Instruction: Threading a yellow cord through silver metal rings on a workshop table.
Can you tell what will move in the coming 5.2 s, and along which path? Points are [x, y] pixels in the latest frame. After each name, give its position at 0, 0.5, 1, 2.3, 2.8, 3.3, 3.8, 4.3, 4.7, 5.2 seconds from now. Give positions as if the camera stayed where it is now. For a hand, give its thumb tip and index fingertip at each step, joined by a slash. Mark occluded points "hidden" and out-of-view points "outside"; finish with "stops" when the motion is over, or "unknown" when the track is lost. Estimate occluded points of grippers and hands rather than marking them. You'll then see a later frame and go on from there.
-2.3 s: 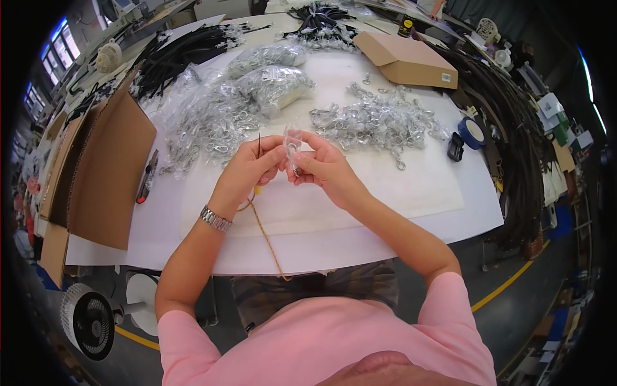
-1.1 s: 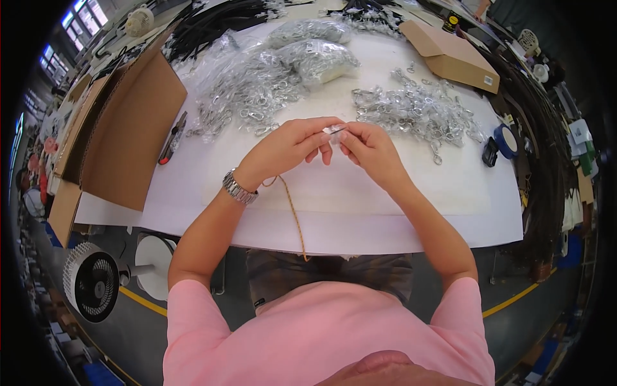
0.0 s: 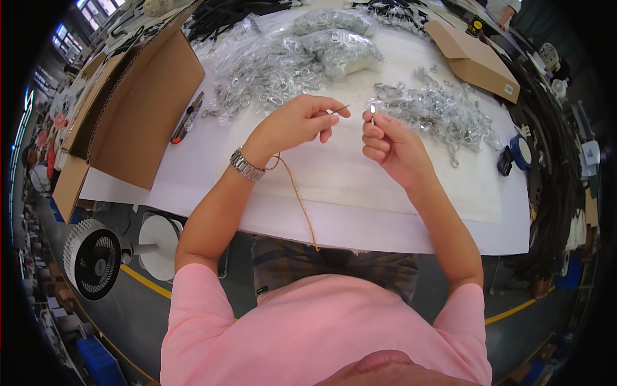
yellow-handled awl with cord: [310, 124] [285, 118] [321, 115] [328, 131] [333, 131] [329, 130] [320, 120] [328, 125] [321, 121] [326, 120]
silver swivel snap hook: hidden [306, 114] [335, 115] [366, 119] [368, 118] [363, 122] [354, 114] [366, 113] [364, 124] [358, 129]
small clear plastic bag: hidden [306, 114] [340, 118] [360, 130] [374, 118] [371, 125] [378, 109] [367, 112] [364, 105] [344, 110]
left hand: [335, 119]/[343, 121] [292, 117]/[293, 110] [337, 114]/[341, 109] [358, 120]/[355, 131] [363, 123]/[362, 131] [364, 127]/[361, 132] [354, 110]/[358, 112] [358, 116]/[354, 102] [353, 106]/[358, 105] [351, 119]/[354, 118]
right hand: [384, 110]/[370, 114] [368, 116]/[354, 116] [358, 114]/[355, 109] [377, 106]/[376, 114] [386, 99]/[376, 107] [385, 106]/[368, 108] [397, 99]/[379, 101] [385, 107]/[369, 105] [377, 109]/[369, 101] [355, 130]/[352, 130]

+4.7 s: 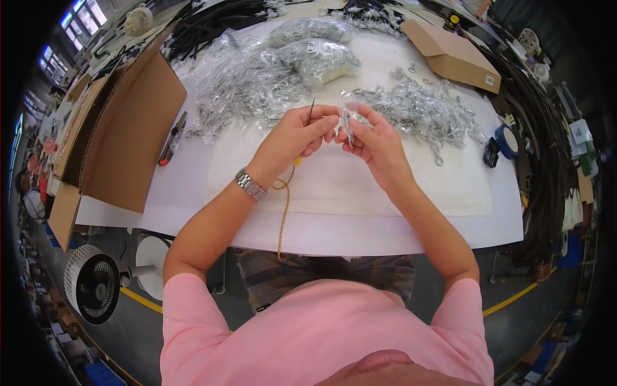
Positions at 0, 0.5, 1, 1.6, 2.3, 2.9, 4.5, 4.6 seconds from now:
yellow-handled awl with cord: [305, 132] [310, 132] [299, 120] [309, 143] [290, 112] [299, 123] [311, 138] [313, 139]
silver swivel snap hook: hidden hidden hidden hidden hidden [342, 129] [351, 122] [352, 122]
small clear plastic bag: [346, 113] [327, 120] [326, 108] [336, 123] hidden hidden hidden hidden
small clear plastic bag: hidden hidden hidden hidden hidden [334, 121] [343, 130] [344, 130]
left hand: [335, 115]/[341, 113] [334, 128]/[337, 127] [313, 109]/[318, 110] [329, 126]/[342, 113] [308, 106]/[308, 103] [326, 107]/[328, 110] [341, 121]/[344, 129] [341, 123]/[346, 132]
right hand: [359, 117]/[352, 108] [339, 139]/[336, 139] [346, 128]/[342, 143] [346, 130]/[341, 144] [355, 126]/[346, 122] [342, 137]/[336, 132] [363, 114]/[362, 117] [364, 113]/[364, 116]

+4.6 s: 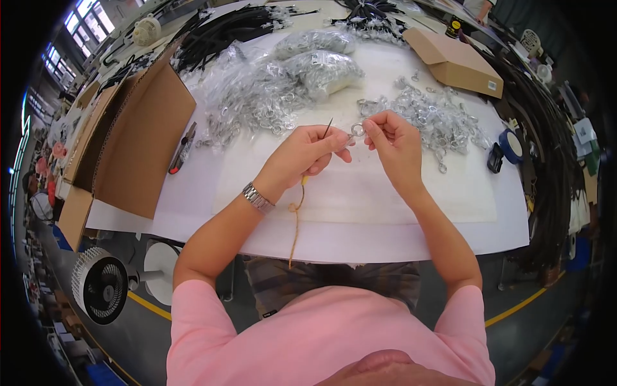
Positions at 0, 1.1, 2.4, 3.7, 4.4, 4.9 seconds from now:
yellow-handled awl with cord: [317, 150] [308, 137] [314, 138] [324, 157] [310, 146] [313, 133]
silver swivel snap hook: [355, 132] [337, 133] [344, 155] [344, 140] hidden hidden
small clear plastic bag: [347, 141] [361, 129] [336, 135] [341, 138] hidden hidden
left hand: [344, 134]/[349, 142] [336, 126]/[336, 129] [341, 135]/[341, 140] [340, 145]/[352, 139] [320, 142]/[323, 131] [335, 138]/[334, 139]
right hand: [366, 124]/[366, 126] [379, 115]/[361, 122] [347, 141]/[337, 138] [351, 141]/[343, 146] [367, 129]/[357, 126] [344, 150]/[343, 146]

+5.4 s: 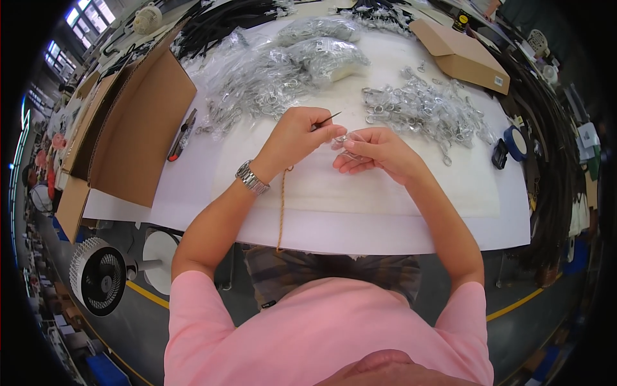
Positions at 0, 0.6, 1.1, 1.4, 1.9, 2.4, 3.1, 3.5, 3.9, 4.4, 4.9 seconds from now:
yellow-handled awl with cord: [314, 127] [322, 131] [331, 134] [329, 146] [315, 130] [307, 125] [319, 130] [313, 127] [318, 125] [311, 132] [322, 143]
silver swivel snap hook: [345, 148] [353, 159] [363, 131] [360, 138] [344, 119] [334, 115] [356, 118] [351, 135] [349, 138] [350, 126] [349, 127]
small clear plastic bag: [342, 145] [352, 153] [363, 133] [359, 134] [365, 116] [363, 116] [354, 118] [351, 114] [342, 118] [337, 115] [348, 125]
left hand: [338, 126]/[323, 135] [348, 132]/[339, 139] [358, 123]/[360, 127] [356, 144]/[358, 145] [347, 124]/[346, 125] [334, 111]/[337, 112] [350, 122]/[345, 131] [338, 112]/[342, 121] [346, 126]/[343, 124] [331, 116]/[342, 111] [347, 132]/[359, 126]
right hand: [348, 139]/[341, 150] [349, 143]/[343, 153] [370, 108]/[354, 112] [370, 110]/[348, 117] [383, 108]/[366, 111] [381, 107]/[363, 111] [369, 115]/[354, 111] [357, 124]/[348, 113] [349, 131]/[341, 135] [356, 134]/[353, 135] [360, 137]/[358, 128]

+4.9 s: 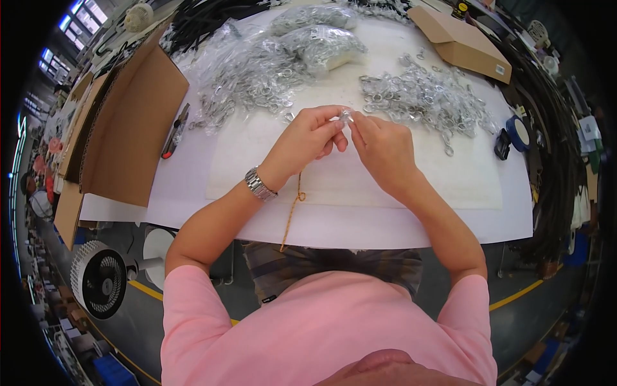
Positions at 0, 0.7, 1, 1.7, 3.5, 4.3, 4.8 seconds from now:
yellow-handled awl with cord: [318, 134] [298, 118] [311, 124] [303, 124] [311, 127] [298, 121] [302, 123]
silver swivel snap hook: hidden [320, 123] [337, 126] [338, 118] [343, 118] [327, 103] [332, 108]
small clear plastic bag: hidden [320, 123] [337, 126] [330, 123] [349, 121] [359, 107] [355, 110]
left hand: [343, 123]/[356, 116] [302, 125]/[300, 118] [326, 128]/[318, 121] [332, 113]/[316, 122] [342, 126]/[341, 111] [330, 102]/[331, 103] [331, 106]/[333, 106]
right hand: [357, 128]/[355, 118] [349, 139]/[345, 119] [346, 132]/[348, 118] [352, 111]/[349, 120] [364, 108]/[348, 111] [379, 98]/[359, 101] [373, 101]/[355, 105]

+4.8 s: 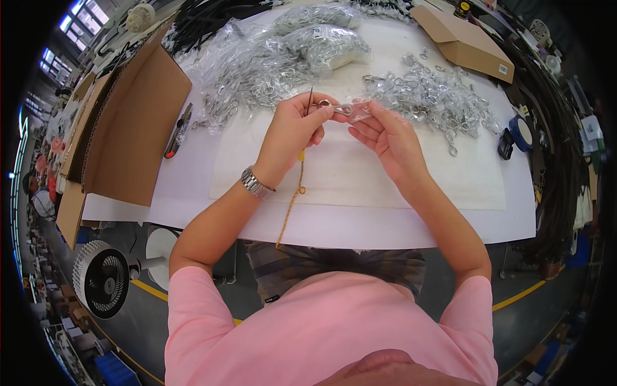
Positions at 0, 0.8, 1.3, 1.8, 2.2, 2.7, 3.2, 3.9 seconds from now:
yellow-handled awl with cord: [306, 123] [319, 136] [313, 121] [319, 126] [298, 111] [314, 135] [309, 124] [291, 92]
silver swivel snap hook: [335, 108] [359, 113] [346, 135] [345, 128] [339, 118] [346, 120] [357, 111] hidden
small clear plastic bag: [359, 110] [349, 114] [343, 124] [335, 110] [325, 102] [343, 118] [358, 105] hidden
left hand: [334, 106]/[337, 106] [349, 116]/[346, 135] [343, 113]/[339, 116] [342, 114]/[338, 113] [317, 92]/[323, 91] [342, 124]/[360, 114] [328, 117]/[338, 111] [297, 93]/[295, 83]
right hand: [377, 100]/[359, 105] [365, 110]/[352, 107] [351, 123]/[335, 117] [345, 134]/[340, 131] [347, 127]/[345, 138] [352, 121]/[345, 131] [364, 112]/[352, 121] [336, 117]/[329, 119]

